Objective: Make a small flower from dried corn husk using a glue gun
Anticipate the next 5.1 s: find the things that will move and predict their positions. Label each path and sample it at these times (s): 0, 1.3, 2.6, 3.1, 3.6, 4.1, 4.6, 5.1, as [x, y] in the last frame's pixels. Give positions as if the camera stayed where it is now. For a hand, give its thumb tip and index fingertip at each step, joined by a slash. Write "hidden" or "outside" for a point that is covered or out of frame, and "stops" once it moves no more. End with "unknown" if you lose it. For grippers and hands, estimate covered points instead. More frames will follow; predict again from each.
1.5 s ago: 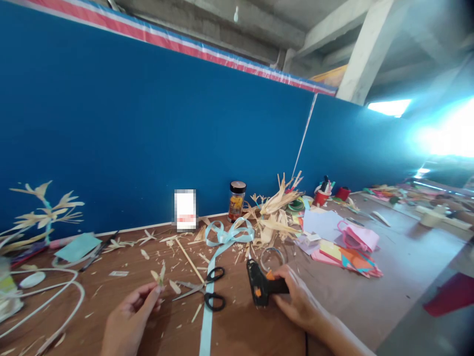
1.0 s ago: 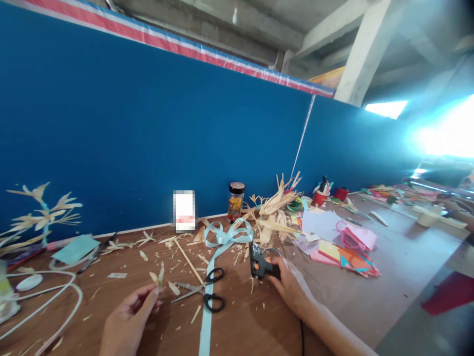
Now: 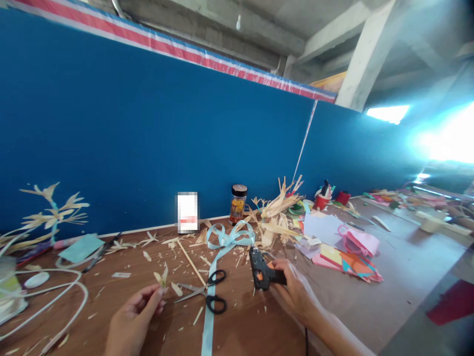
black hot glue gun: [264, 272] [273, 186] [190, 288] stops
right hand: [277, 280]/[273, 270] [285, 202]/[269, 208] [193, 295]/[186, 307] [193, 296]/[185, 308] [193, 297]/[186, 311] stops

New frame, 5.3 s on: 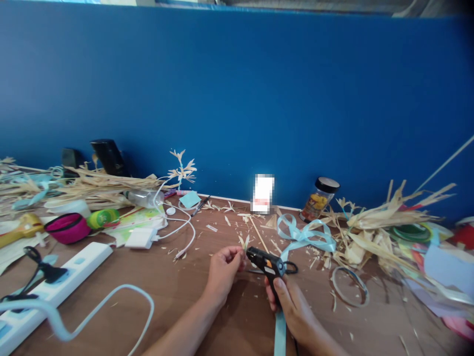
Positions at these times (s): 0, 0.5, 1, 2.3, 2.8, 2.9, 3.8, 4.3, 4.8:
black hot glue gun: [270, 265] [270, 265] [269, 265] [269, 266] [320, 253] [339, 260] [353, 285] stops
small corn husk flower: [244, 245] [244, 245] [244, 246] [244, 245] [239, 242] [237, 241] [237, 239] [240, 243] [243, 245]
corn husk petal: [252, 261] [252, 261] [252, 261] [252, 261] [252, 261] [252, 261] [252, 261] [254, 246] [258, 253]
left hand: [246, 250]/[246, 253] [246, 251]/[246, 253] [245, 251]/[246, 253] [246, 251]/[246, 253] [242, 250]/[241, 250] [241, 250]/[239, 249] [239, 247]/[238, 247] [242, 251]/[241, 250] [245, 251]/[244, 252]
right hand: [275, 277]/[266, 287] [275, 277]/[266, 285] [274, 277]/[267, 290] [275, 276]/[266, 285] [329, 273]/[330, 258] [348, 280]/[350, 268] [250, 255]/[251, 258] [256, 238]/[254, 239] [254, 254]/[256, 247]

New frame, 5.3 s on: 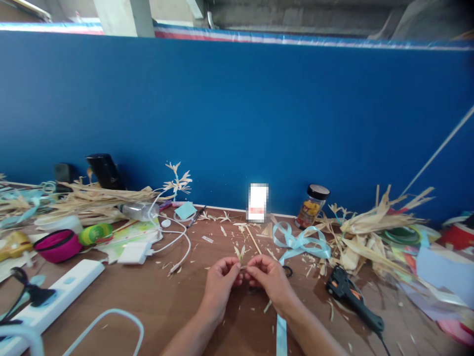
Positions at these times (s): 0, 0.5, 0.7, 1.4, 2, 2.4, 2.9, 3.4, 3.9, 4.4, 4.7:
corn husk petal: [246, 267] [245, 269] [245, 272] [250, 260] [251, 260] [248, 263] [250, 260] stops
left hand: [242, 263]/[240, 264] [242, 264]/[240, 264] [241, 263]/[239, 263] [247, 267]/[246, 267] [247, 268]/[246, 266] [240, 263]/[237, 262] [245, 265]/[243, 262] [248, 269]/[247, 264] stops
right hand: [247, 267]/[249, 267] [248, 270]/[246, 269] [251, 276]/[248, 277] [249, 263]/[251, 265] stops

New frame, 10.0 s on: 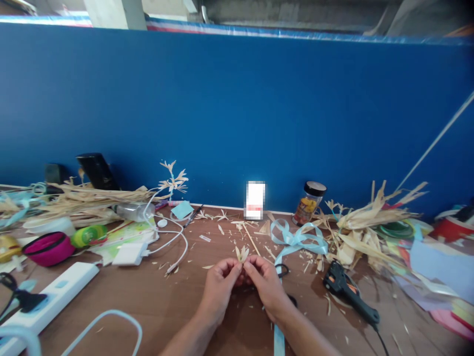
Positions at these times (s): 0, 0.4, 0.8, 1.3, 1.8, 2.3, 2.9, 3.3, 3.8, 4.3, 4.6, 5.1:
small corn husk flower: [242, 256] [243, 257] [242, 257] [243, 256] [243, 256] [236, 253] [238, 253] [237, 253] [207, 245] [247, 270] [260, 282] [261, 281]
left hand: [242, 264]/[244, 270] [244, 266]/[244, 267] [243, 266]/[244, 268] [245, 267]/[249, 263] [245, 266]/[247, 265] [239, 263]/[238, 262] [240, 264]/[239, 263] [241, 264]/[238, 262] [216, 253]/[213, 254] [240, 277]/[247, 274] [246, 287]/[254, 282] [247, 288]/[255, 284]
right hand: [246, 262]/[245, 266] [246, 262]/[246, 267] [245, 263]/[245, 267] [246, 262]/[246, 267] [246, 261]/[248, 265] [248, 262]/[247, 261] [297, 252]/[286, 258] [366, 305]/[358, 289] [267, 271]/[260, 262] [222, 230]/[221, 232] [222, 234]/[224, 233] unknown

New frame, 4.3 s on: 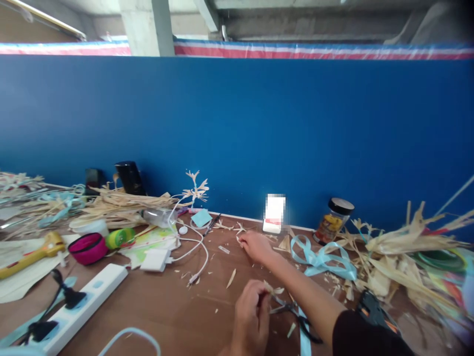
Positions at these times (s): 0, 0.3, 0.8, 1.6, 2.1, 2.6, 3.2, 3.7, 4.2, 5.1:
small corn husk flower: [275, 291] [290, 306] [291, 306] [290, 305] [292, 308] [293, 308] [296, 311] [265, 277] [251, 265] [271, 281]
corn husk petal: [231, 278] [231, 278] [232, 276] [233, 273] [228, 276] [233, 275] [230, 274] [266, 245] hidden hidden
left hand: [267, 298]/[275, 296] [274, 310]/[283, 306] [275, 312]/[284, 308] [275, 308]/[284, 307] [275, 312]/[284, 309] [277, 312]/[287, 310] [278, 314]/[288, 310] [266, 290]/[269, 287] [257, 276]/[255, 276] [277, 293]/[278, 296]

